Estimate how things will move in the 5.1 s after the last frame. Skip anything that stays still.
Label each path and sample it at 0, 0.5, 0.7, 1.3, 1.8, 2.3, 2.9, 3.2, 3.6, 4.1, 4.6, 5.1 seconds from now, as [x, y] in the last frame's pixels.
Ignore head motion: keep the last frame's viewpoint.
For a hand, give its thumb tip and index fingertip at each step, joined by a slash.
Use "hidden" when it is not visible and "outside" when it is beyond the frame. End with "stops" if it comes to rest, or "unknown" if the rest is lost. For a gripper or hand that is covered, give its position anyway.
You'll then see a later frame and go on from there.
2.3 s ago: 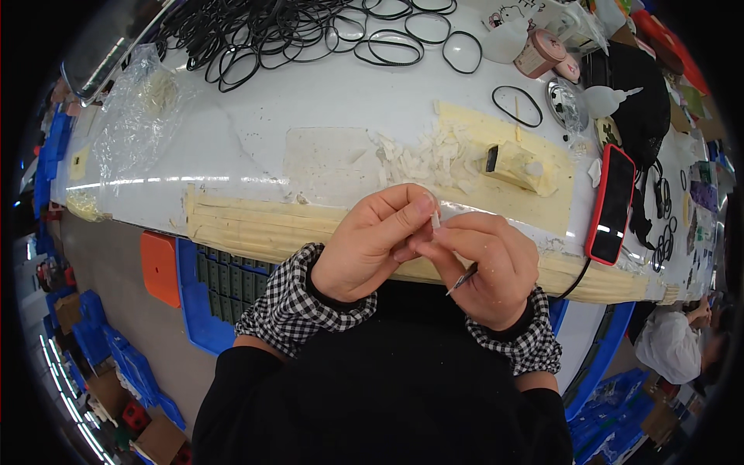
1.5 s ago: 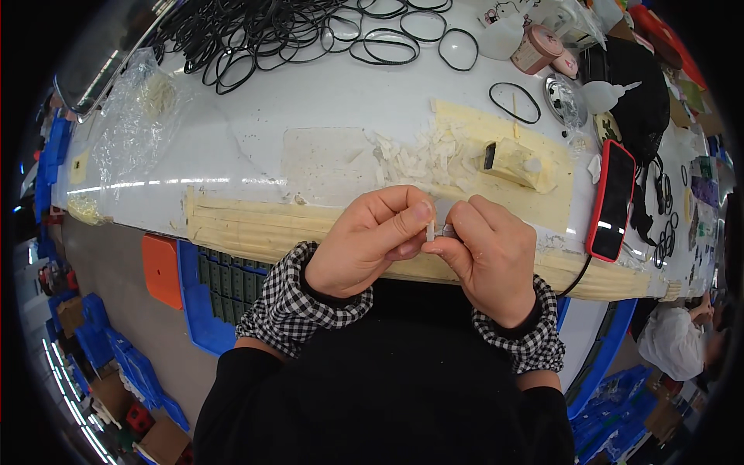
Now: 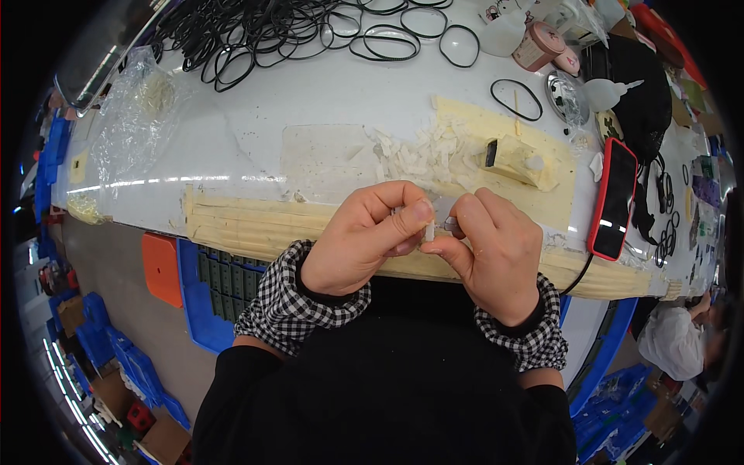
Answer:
small metal craft blade: [450, 226] [447, 229] [490, 204] [451, 199] [471, 232] [455, 220] [445, 220] [447, 221] [446, 220] [442, 226] [489, 204] [448, 208]
small white plastic piece: [429, 231] [428, 229] [385, 185] hidden hidden hidden hidden hidden hidden hidden hidden hidden
small white plastic piece: hidden hidden hidden hidden [435, 201] [424, 204] [425, 222] [426, 225] [424, 225] [422, 226] [399, 199] hidden
left hand: [424, 204]/[424, 224] [422, 202]/[421, 220] [374, 167]/[384, 185] [364, 165]/[390, 167] [417, 192]/[433, 196] [410, 181]/[424, 197] [419, 194]/[424, 216] [421, 195]/[423, 219] [420, 196]/[423, 216] [419, 202]/[417, 221] [385, 177]/[397, 195] [371, 168]/[392, 177]
right hand: [418, 246]/[462, 228] [421, 245]/[462, 226] [452, 218]/[478, 206] [450, 206]/[453, 193] [446, 209]/[455, 197] [420, 237]/[447, 216] [414, 240]/[454, 222] [415, 242]/[454, 224] [416, 241]/[456, 225] [415, 243]/[455, 226] [449, 221]/[470, 210] [446, 214]/[451, 202]

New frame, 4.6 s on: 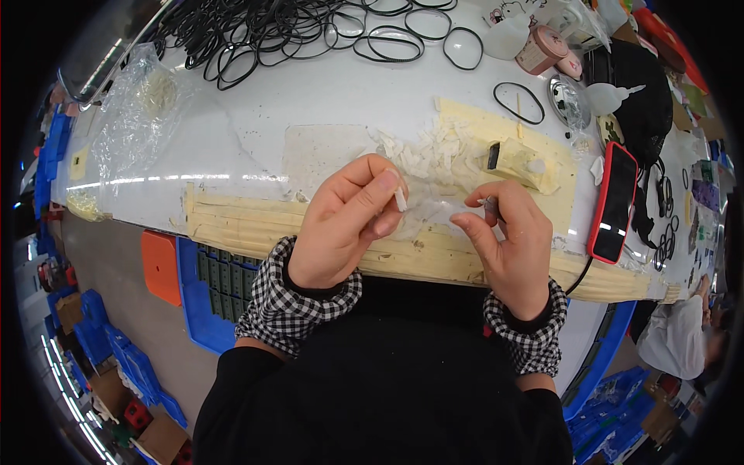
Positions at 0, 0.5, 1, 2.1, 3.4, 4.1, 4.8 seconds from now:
small metal craft blade: [491, 206] [449, 210] [468, 221] [446, 216] [442, 220] [449, 220] [425, 234]
small white plastic piece: hidden hidden [440, 205] [427, 218] [423, 220] [422, 218] hidden
handful of white plastic pieces: hidden [365, 216] [374, 199] hidden hidden hidden [345, 197]
left hand: [388, 178]/[399, 196] [374, 169]/[395, 178] [403, 191]/[416, 189] [417, 193]/[421, 214] [412, 196]/[416, 214] [410, 193]/[415, 211] [340, 161]/[367, 159]
right hand: [450, 222]/[472, 212] [447, 216]/[453, 204] [454, 219]/[460, 206] [416, 233]/[453, 216] [415, 234]/[457, 221] [421, 233]/[460, 222] [434, 234]/[431, 224]

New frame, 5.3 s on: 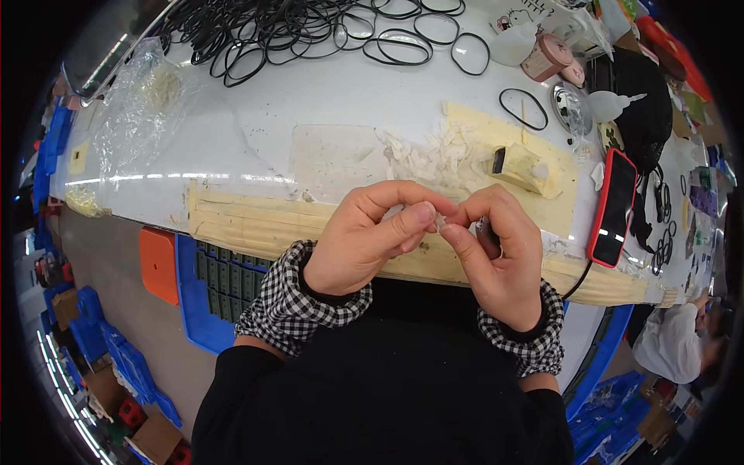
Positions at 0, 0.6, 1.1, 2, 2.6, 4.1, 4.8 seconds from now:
small metal craft blade: [486, 235] [474, 240] [448, 226] [445, 230] [444, 233] [484, 232] [466, 219]
small white plastic piece: [441, 222] [429, 241] [428, 232] [429, 234] [428, 235] hidden hidden
handful of white plastic pieces: hidden hidden hidden hidden hidden [343, 204] [376, 237]
left hand: [424, 209]/[446, 211] [421, 213]/[431, 227] [421, 202]/[432, 216] [422, 204]/[427, 219] [421, 206]/[428, 218] [330, 161]/[352, 180] [386, 190]/[412, 198]
right hand: [446, 228]/[455, 219] [433, 247]/[447, 234] [416, 244]/[458, 225] unknown

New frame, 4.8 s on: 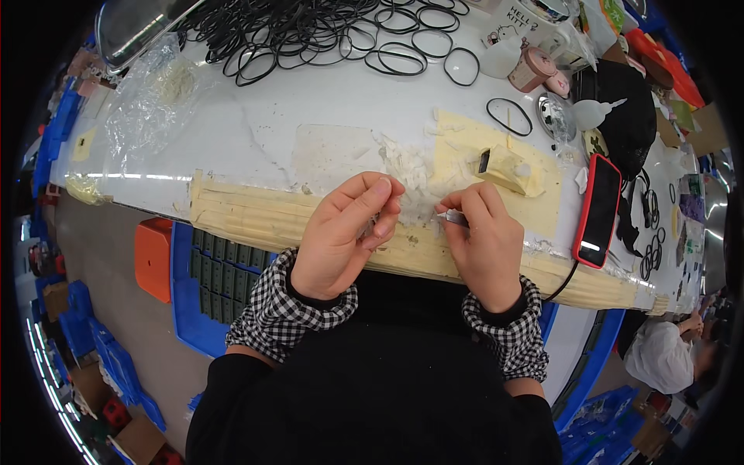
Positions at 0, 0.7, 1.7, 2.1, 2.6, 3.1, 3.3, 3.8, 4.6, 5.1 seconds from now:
small metal craft blade: [453, 216] [470, 216] [448, 232] [448, 229] [448, 230] [494, 212] [494, 223] [496, 228] [454, 225] [454, 228]
small white plastic piece: hidden [434, 214] [436, 231] [435, 228] [436, 229] [419, 211] [391, 191] hidden hidden hidden
left hand: [379, 183]/[402, 192] [424, 192]/[431, 211] [431, 206]/[435, 226] [431, 205]/[432, 225] [430, 204]/[434, 223] [414, 186]/[416, 204] [379, 168]/[397, 182] [422, 200]/[433, 200] [434, 203]/[439, 222] [432, 204]/[436, 224]
right hand: [453, 220]/[453, 208] [435, 237]/[457, 217] [421, 249]/[454, 228] [422, 247]/[453, 226] [423, 243]/[459, 231] [458, 227]/[483, 216] [480, 223]/[487, 216] [471, 223]/[471, 205] [426, 245]/[460, 226] [425, 246]/[456, 228]

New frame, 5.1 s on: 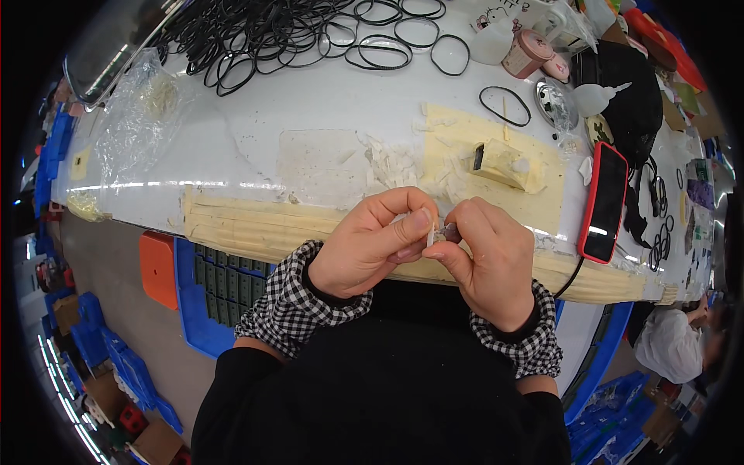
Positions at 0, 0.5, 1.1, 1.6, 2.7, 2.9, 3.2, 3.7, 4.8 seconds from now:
small metal craft blade: [449, 232] [447, 233] [451, 238] [472, 215] [452, 234] [449, 235] [449, 239] stops
handful of white plastic pieces: hidden hidden hidden [382, 219] [401, 221] [400, 222] [400, 223] [399, 223] hidden
left hand: [424, 210]/[429, 229] [425, 210]/[428, 230] [420, 213]/[423, 230] [384, 183]/[405, 200] [429, 211]/[435, 231] unknown
right hand: [418, 253]/[452, 232] [417, 253]/[451, 232] [424, 255]/[455, 235] [482, 223]/[479, 209] [420, 259]/[456, 235] [418, 259]/[455, 236] [418, 261]/[450, 236] [416, 263]/[450, 236] [414, 266]/[448, 239]

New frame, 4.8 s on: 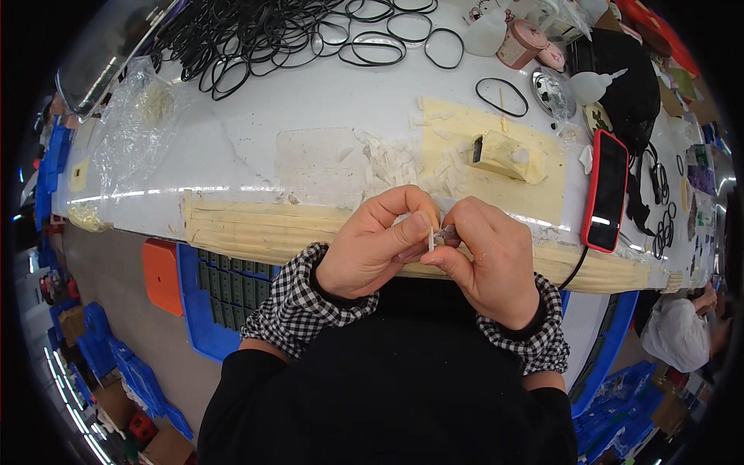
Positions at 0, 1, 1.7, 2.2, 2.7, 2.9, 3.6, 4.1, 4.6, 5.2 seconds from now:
small metal craft blade: [446, 235] [468, 262] [490, 224] [477, 237] [452, 220] [442, 224] [441, 225] [440, 226] [489, 213] [454, 201]
small white plastic piece: [431, 239] [409, 208] hidden hidden hidden hidden hidden hidden hidden hidden
small white plastic piece: hidden hidden hidden [431, 223] [420, 220] [423, 226] [423, 230] [422, 229] [399, 207] hidden
handful of white plastic pieces: hidden [371, 204] hidden hidden hidden hidden hidden hidden [378, 229] [362, 219]
left hand: [423, 215]/[428, 228] [397, 186]/[406, 201] [403, 188]/[425, 184] [418, 206]/[427, 212] [411, 191]/[422, 218] [409, 193]/[421, 221] [414, 198]/[421, 225] [413, 196]/[420, 226] [387, 178]/[401, 198] [366, 171]/[389, 178]
right hand: [417, 262]/[450, 234] [445, 239]/[444, 225] [458, 211]/[465, 205] [436, 235]/[443, 224] [416, 243]/[444, 220] [408, 249]/[450, 224] [408, 249]/[449, 226] [407, 249]/[448, 227] [448, 218]/[469, 209] [454, 204]/[452, 190]

